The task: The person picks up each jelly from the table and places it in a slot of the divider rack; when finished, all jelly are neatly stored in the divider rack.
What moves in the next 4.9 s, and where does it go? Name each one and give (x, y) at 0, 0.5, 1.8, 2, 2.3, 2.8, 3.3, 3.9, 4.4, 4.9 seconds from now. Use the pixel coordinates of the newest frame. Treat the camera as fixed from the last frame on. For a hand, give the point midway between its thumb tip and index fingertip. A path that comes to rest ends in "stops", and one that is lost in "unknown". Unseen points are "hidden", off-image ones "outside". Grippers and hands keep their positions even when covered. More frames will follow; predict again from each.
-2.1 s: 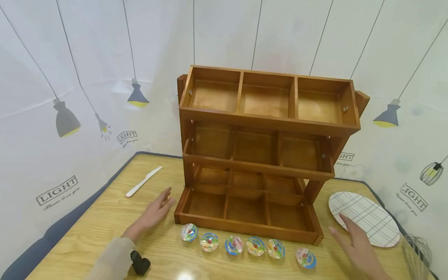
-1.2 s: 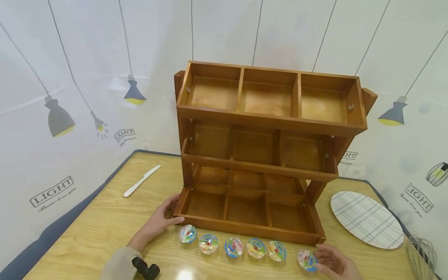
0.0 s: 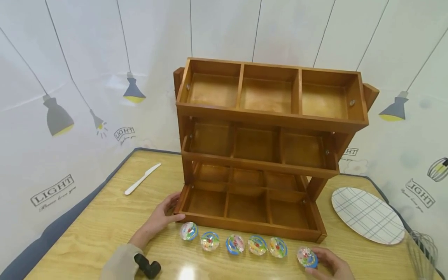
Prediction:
pink jelly cup: (307, 257) (284, 234) (198, 197) stops
right hand: (302, 251) (282, 231) (199, 196) (199, 193) (200, 192) (202, 193) (247, 212) (274, 242) stops

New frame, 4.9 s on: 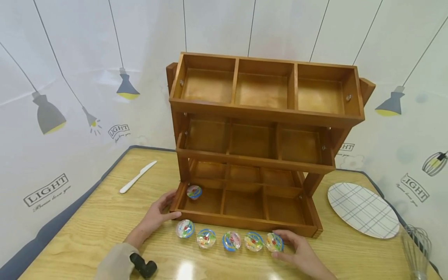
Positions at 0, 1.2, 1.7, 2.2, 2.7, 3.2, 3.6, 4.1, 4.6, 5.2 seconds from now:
orange jelly cup: (274, 243) (204, 202) stops
yellow jelly cup: (253, 242) (253, 242) (253, 242) (253, 242) (253, 242) (254, 241) (255, 241) (255, 240) (242, 205) (236, 195)
right hand: (270, 237) (207, 202) (206, 201) (212, 199) (247, 221) (251, 235) (251, 235) (251, 234) (239, 202) (234, 192)

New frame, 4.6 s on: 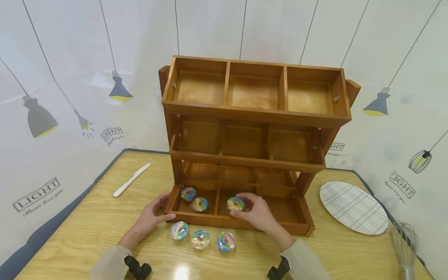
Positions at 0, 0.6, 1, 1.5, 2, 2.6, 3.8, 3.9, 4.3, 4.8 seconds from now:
yellow jelly cup: (235, 205) (230, 196) stops
pink jelly cup: (225, 241) (225, 241) (225, 241) (225, 241) (225, 241) (226, 241) (241, 209) (243, 205) (240, 206) (240, 208)
right hand: (233, 202) (229, 193) (228, 191) (229, 196) (226, 229) (225, 237) (239, 209) (241, 204) stops

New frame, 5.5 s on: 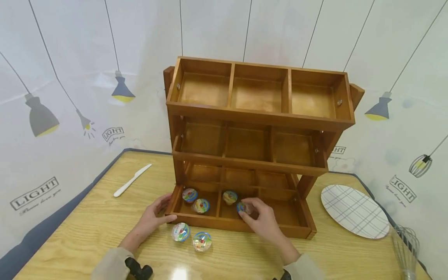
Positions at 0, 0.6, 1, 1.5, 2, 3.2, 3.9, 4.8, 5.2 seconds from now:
yellow jelly cup: (202, 241) (202, 241) (202, 242) (209, 234) (274, 196) (269, 200) stops
white jelly cup: (181, 232) (181, 232) (181, 232) (181, 232) (181, 232) (181, 232) (181, 232) (181, 232) (191, 231)
right hand: (239, 206) (202, 237) (202, 236) (209, 229) (269, 194) (263, 190) (198, 231) (182, 228) (192, 226)

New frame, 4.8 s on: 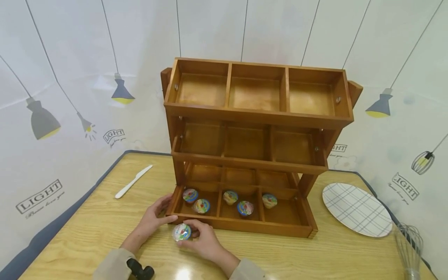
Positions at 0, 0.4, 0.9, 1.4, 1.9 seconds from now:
white jelly cup: (182, 233) (191, 231) (258, 200) (287, 210) (286, 213)
right hand: (183, 228) (193, 227) (255, 199) (282, 207) (281, 212)

